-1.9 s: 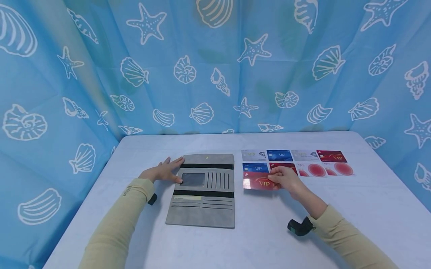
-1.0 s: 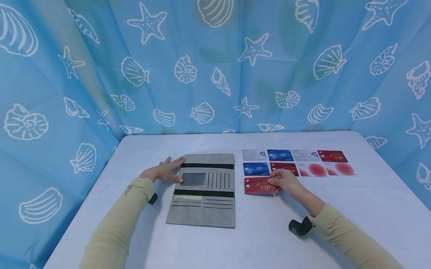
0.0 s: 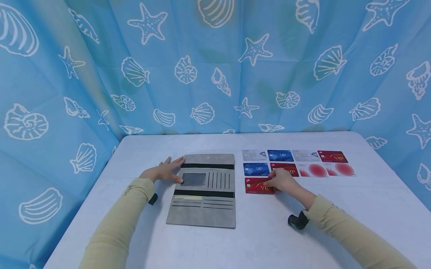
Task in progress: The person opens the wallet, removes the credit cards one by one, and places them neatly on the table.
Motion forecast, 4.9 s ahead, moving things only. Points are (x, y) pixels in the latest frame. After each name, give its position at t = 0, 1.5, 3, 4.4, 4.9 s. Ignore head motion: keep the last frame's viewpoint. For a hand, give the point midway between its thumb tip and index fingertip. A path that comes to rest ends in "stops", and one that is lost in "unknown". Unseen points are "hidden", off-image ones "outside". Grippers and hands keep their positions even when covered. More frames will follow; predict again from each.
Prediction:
right hand: (268, 180) (267, 176) (224, 177) (201, 196) (202, 197)

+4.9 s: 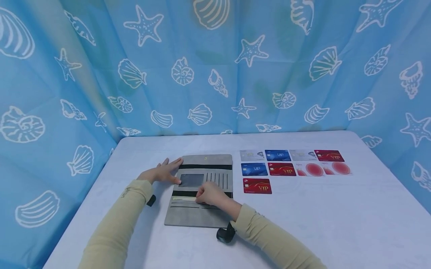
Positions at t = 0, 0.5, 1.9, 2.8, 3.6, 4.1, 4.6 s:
yellow card: (187, 198) (186, 198) (187, 195) (187, 194) (186, 194) (190, 188) (200, 187)
right hand: (200, 198) (200, 199) (202, 191) (201, 190) (202, 187) (205, 182) (214, 178)

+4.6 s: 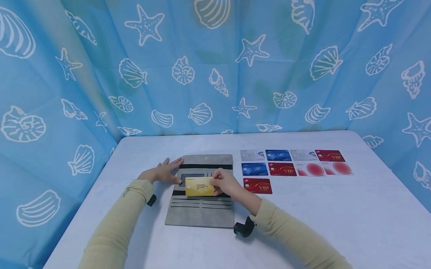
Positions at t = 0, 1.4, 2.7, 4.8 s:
yellow card: (200, 187) (240, 185) (285, 182) (288, 188)
right hand: (214, 178) (253, 178) (294, 175) (296, 182)

